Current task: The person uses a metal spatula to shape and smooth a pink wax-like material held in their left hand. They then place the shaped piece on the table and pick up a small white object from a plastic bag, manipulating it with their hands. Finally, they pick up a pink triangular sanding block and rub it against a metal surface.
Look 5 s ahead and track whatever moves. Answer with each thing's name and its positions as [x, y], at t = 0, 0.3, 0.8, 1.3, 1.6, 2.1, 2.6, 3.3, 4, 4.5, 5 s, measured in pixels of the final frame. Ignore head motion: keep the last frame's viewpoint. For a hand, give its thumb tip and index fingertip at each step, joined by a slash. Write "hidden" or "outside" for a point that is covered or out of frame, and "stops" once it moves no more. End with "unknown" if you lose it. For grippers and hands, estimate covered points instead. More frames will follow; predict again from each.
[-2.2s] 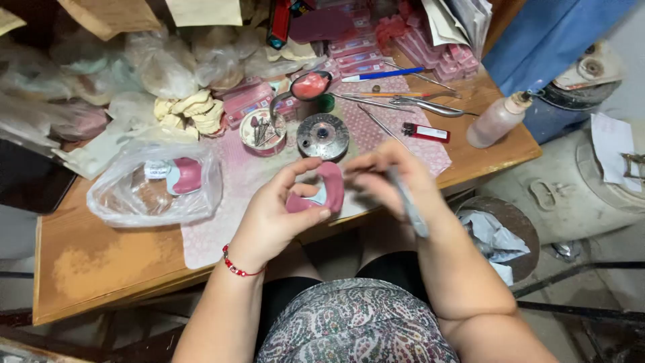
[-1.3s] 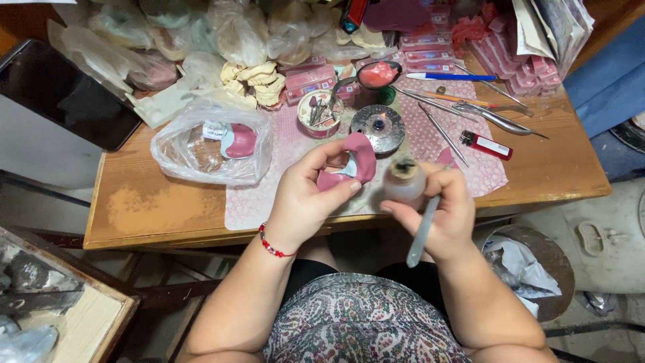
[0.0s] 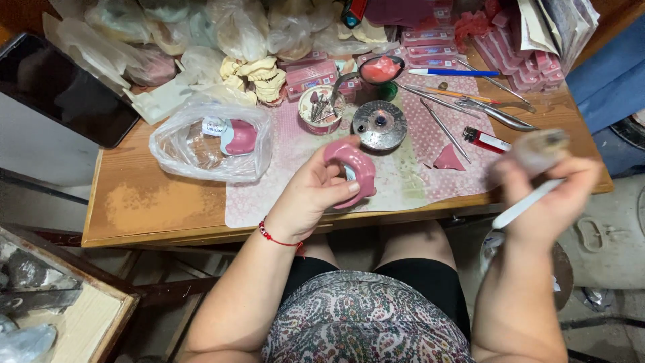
dental cast covered with pink wax: [352, 172] [352, 172] [353, 174] [349, 179] [350, 182] [350, 183] [348, 181] [344, 178] [347, 179] [356, 187] [362, 188]
flat metal wax spatula: [532, 201] [578, 176] [492, 212] [415, 193] [410, 202] [404, 202] [405, 202] [401, 217] [410, 201] [428, 196] [436, 197]
translucent alcohol torch bottle: [530, 157] [575, 144] stops
left hand: [358, 188]/[356, 142] [359, 180]/[358, 146] [360, 174]/[359, 153] [358, 181]/[358, 159] [359, 182]/[362, 160] [363, 187]/[365, 162] [364, 185]/[361, 159] [355, 175]/[349, 148] [355, 176]/[351, 150] [370, 191]/[365, 157] [381, 183]/[374, 158]
right hand: [502, 163]/[553, 172] [550, 149]/[599, 158] [459, 178]/[461, 167] [381, 180]/[392, 158] [370, 189]/[382, 186] [366, 186]/[377, 190] [368, 186]/[380, 191] [369, 196]/[378, 203] [364, 187]/[387, 174] [371, 188]/[400, 177] [382, 188]/[408, 175]

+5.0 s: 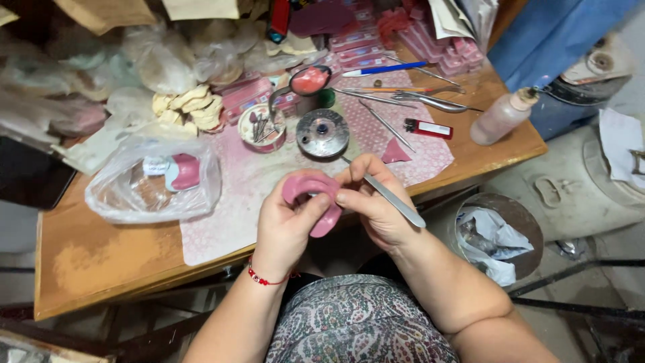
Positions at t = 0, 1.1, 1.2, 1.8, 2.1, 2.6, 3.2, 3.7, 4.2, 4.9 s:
dental cast covered with pink wax: [313, 200] [284, 177] [282, 177] [281, 178] [280, 179] [295, 188] [297, 203] stops
flat metal wax spatula: [385, 194] [378, 215] [377, 217] [377, 220] [428, 197] [521, 145] [388, 218] [379, 208] [370, 220] [368, 228]
translucent alcohol torch bottle: [501, 118] [338, 191] [337, 195] [336, 197] [394, 167] [505, 114] [485, 119] stops
left hand: [329, 191]/[319, 168] [295, 174]/[273, 146] [293, 172]/[271, 145] [294, 173]/[270, 144] [286, 166]/[266, 143] [304, 185]/[294, 165] [313, 197]/[299, 172] [314, 201]/[300, 173] [318, 203]/[305, 176] [316, 203]/[302, 180]
right hand: [332, 195]/[355, 177] [333, 213]/[368, 197] [335, 214]/[369, 202] [336, 211]/[369, 204] [376, 181]/[415, 174] [493, 123]/[533, 121] [346, 207]/[344, 189] [344, 203]/[347, 191] [323, 210]/[337, 212] [325, 215]/[340, 219]

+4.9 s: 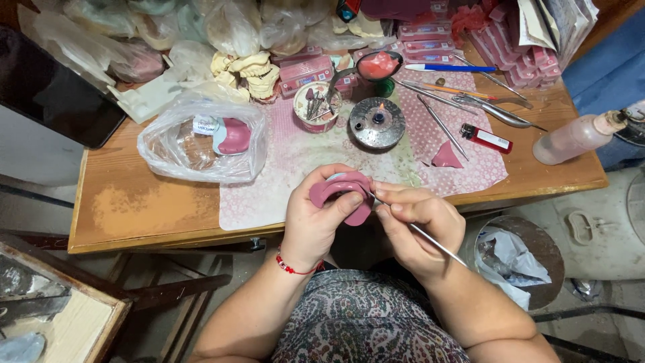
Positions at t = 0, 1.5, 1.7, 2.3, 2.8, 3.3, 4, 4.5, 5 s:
dental cast covered with pink wax: [345, 195] [340, 192] [339, 190] [337, 185] [350, 199] [367, 219] [360, 223] stops
flat metal wax spatula: [418, 230] [414, 230] [410, 233] [423, 239] [424, 213] [425, 199] [419, 207] [408, 217] [427, 193]
left hand: [365, 193]/[354, 167] [352, 184]/[340, 158] [347, 183]/[333, 160] [346, 177]/[326, 153] [368, 198]/[348, 162] [393, 223]/[389, 183] [379, 214]/[383, 215] [369, 217]/[369, 212] [370, 209]/[370, 205]
right hand: [375, 207]/[390, 215] [375, 209]/[388, 215] [373, 210]/[385, 218] [390, 211]/[402, 214] [372, 200]/[400, 197] [379, 194]/[397, 190] [367, 198]/[389, 195] [364, 211]/[375, 202] [365, 188]/[388, 179]

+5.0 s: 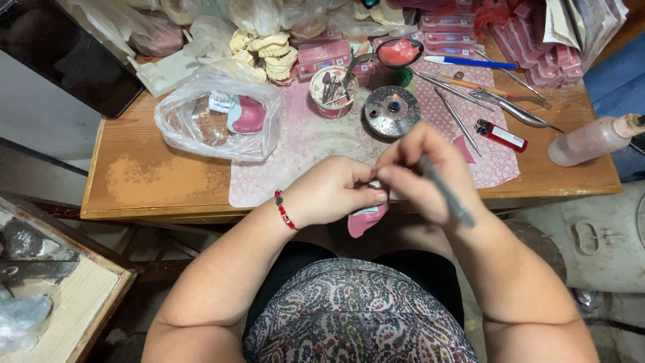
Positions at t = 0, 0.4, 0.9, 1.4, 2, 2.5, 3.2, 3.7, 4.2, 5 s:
dental cast covered with pink wax: [367, 214] [367, 193] [374, 180] [381, 196] [382, 195] [380, 180] [387, 200] [371, 177] [375, 163] [378, 165]
flat metal wax spatula: [439, 185] [469, 174] [437, 207] [433, 197] [441, 207] [432, 205] [443, 209] [603, 228] [540, 195] [433, 213]
translucent alcohol torch bottle: [592, 141] [592, 141] [592, 141] [592, 141] [592, 141] [592, 141] [592, 141] [592, 141] [557, 152] [412, 177]
left hand: [380, 199]/[380, 195] [375, 183]/[385, 158] [375, 171]/[371, 146] [378, 197]/[371, 133] [383, 200]/[385, 140] [375, 182]/[362, 144] [391, 198]/[396, 167] [372, 168]/[369, 149] [372, 151]/[359, 135] [384, 155]/[362, 128]
right hand: [377, 176]/[401, 168] [411, 154]/[448, 148] [389, 184]/[414, 181] [380, 199]/[405, 184] [382, 191]/[414, 189] [383, 196]/[416, 182] [401, 190]/[429, 188] [639, 185]/[642, 209] [522, 161]/[573, 179] [401, 191]/[442, 202]

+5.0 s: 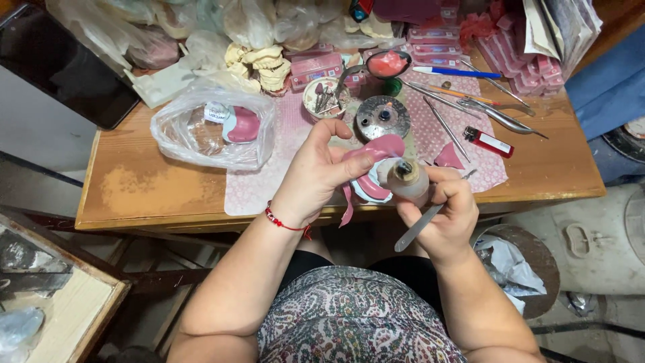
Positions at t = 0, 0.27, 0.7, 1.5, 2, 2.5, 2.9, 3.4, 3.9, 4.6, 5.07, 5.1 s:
dental cast covered with pink wax: [374, 169] [366, 168] [365, 176] [364, 172] [366, 177] [368, 181] [368, 182] [359, 181] [358, 183] [357, 187] stops
flat metal wax spatula: [428, 216] [480, 212] [566, 175] [440, 212] [415, 210] [412, 214] [417, 213] [449, 219] [416, 231] [412, 221] [412, 227] [411, 227]
translucent alcohol torch bottle: [407, 180] [473, 172] [568, 145] stops
left hand: [380, 160]/[357, 134] [375, 169]/[375, 140] [378, 158]/[382, 156] [367, 159]/[367, 148] [369, 163]/[369, 151] [370, 167]/[369, 153] [370, 165]/[368, 153] [371, 171]/[369, 153] [362, 182]/[374, 160] [360, 184]/[364, 172] [364, 188]/[365, 177] [364, 189]/[365, 178]
right hand: [396, 195]/[437, 205] [457, 180]/[499, 192] [547, 152]/[586, 166] [402, 190]/[406, 180] [380, 186]/[394, 191] [380, 190]/[393, 195] [390, 188]/[401, 199] [408, 197]/[432, 201] [375, 201]/[380, 208] [377, 203]/[382, 207] [377, 204]/[384, 214] [377, 204]/[383, 214]

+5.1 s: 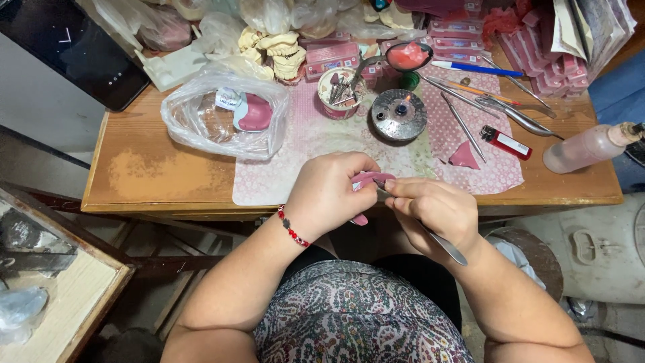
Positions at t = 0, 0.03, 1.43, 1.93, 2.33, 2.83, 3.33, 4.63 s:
flat metal wax spatula: [423, 227] [423, 227] [421, 228] [422, 228] [419, 233] [437, 197] [431, 206] [434, 218]
left hand: [375, 185]/[376, 174] [375, 185]/[376, 174] [380, 187]/[384, 173] [377, 185]/[378, 173] [370, 181]/[371, 167] [367, 165]/[369, 155] [378, 179]/[378, 171] [385, 205]/[373, 162]
right hand: [388, 201]/[395, 212] [388, 201]/[394, 213] [383, 193]/[393, 204] [383, 192]/[394, 204] [384, 194]/[394, 207] [396, 168]/[401, 162] [384, 178]/[411, 188] [393, 191]/[413, 212]

